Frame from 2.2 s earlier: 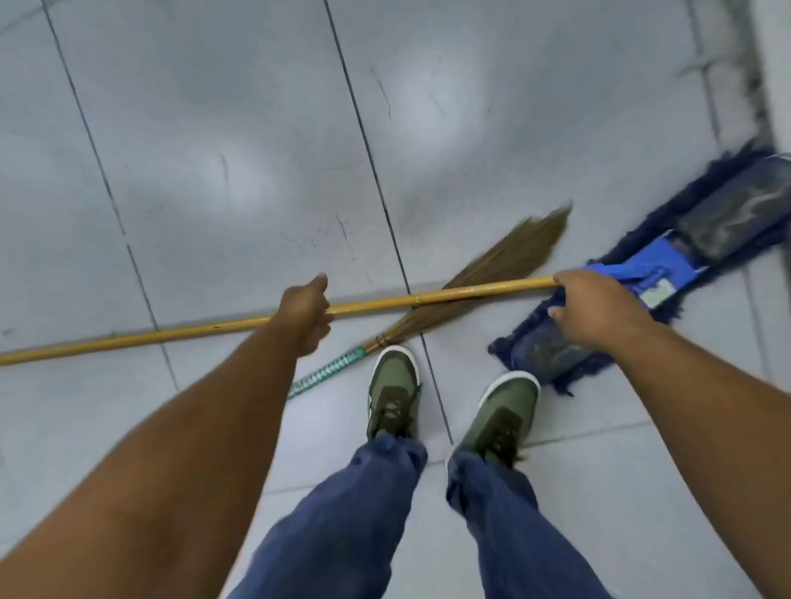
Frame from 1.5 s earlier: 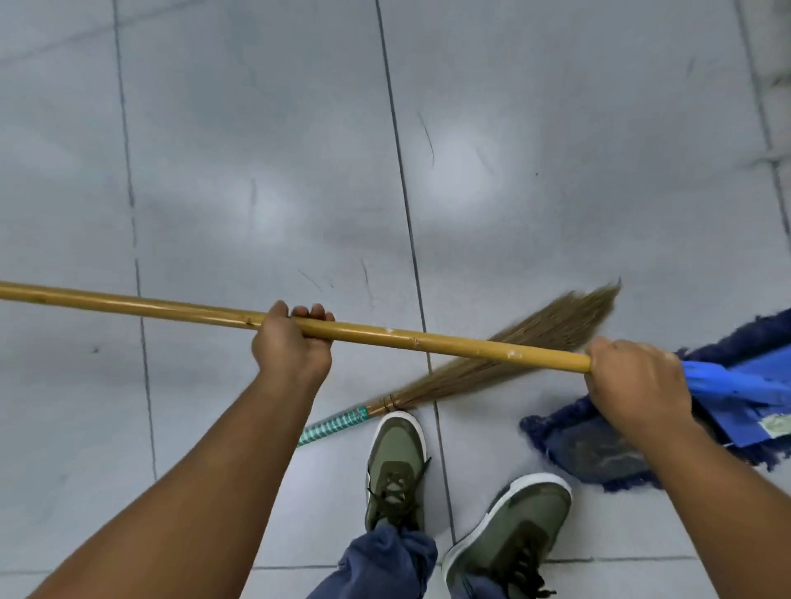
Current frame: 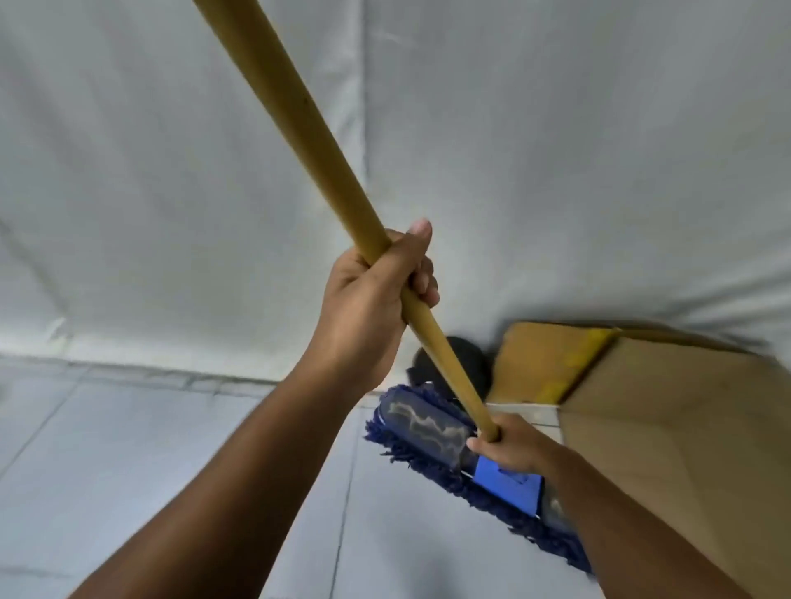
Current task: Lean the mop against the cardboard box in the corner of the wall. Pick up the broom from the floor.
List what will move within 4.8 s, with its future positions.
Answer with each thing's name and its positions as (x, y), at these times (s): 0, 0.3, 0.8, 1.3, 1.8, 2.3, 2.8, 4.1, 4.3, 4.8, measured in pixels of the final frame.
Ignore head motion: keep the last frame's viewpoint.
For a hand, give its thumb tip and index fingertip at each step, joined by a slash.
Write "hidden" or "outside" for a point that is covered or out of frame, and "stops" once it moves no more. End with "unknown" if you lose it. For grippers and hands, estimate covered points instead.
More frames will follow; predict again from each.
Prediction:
blue flat mop with yellow handle: (420, 321) (695, 353) outside outside outside outside outside hidden hidden hidden
left hand: (426, 230)/(418, 269) outside outside outside outside outside outside (387, 441)/(339, 431) outside outside
right hand: (468, 444)/(490, 452) (665, 476)/(681, 477) outside outside outside outside outside (493, 346)/(483, 307) (385, 438)/(361, 399) outside

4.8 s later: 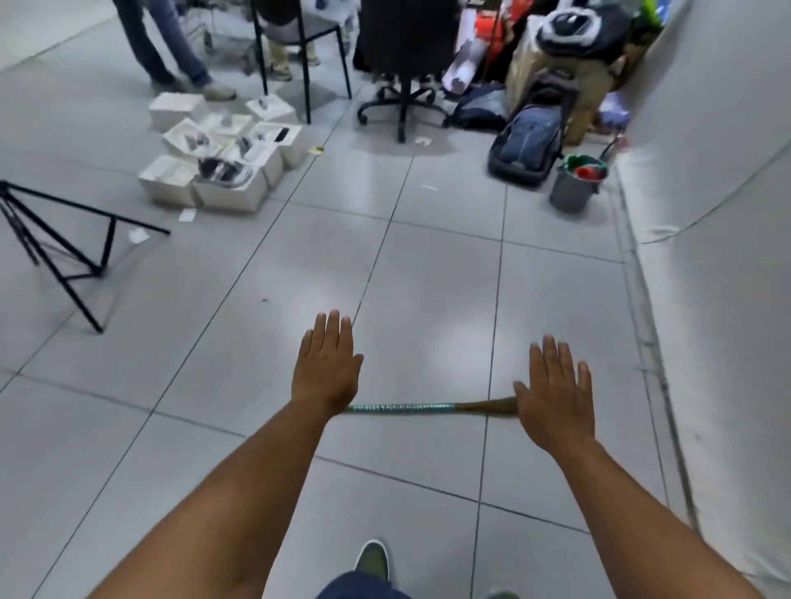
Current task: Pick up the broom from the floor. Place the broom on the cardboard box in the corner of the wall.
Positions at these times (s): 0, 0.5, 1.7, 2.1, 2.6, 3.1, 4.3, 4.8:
grass broom with green striped handle: (451, 408) (451, 408) (470, 330) (498, 290) (566, 337) outside hidden outside
left hand: (357, 352)/(340, 314) (398, 358)/(385, 338) (397, 330)/(391, 328) (407, 286)/(395, 282) (474, 267)/(467, 260) (719, 529)/(723, 509) unknown
right hand: (521, 381)/(539, 343) (490, 369)/(487, 343) (482, 334)/(479, 330) (514, 298)/(509, 294) (576, 346)/(576, 342) outside unknown

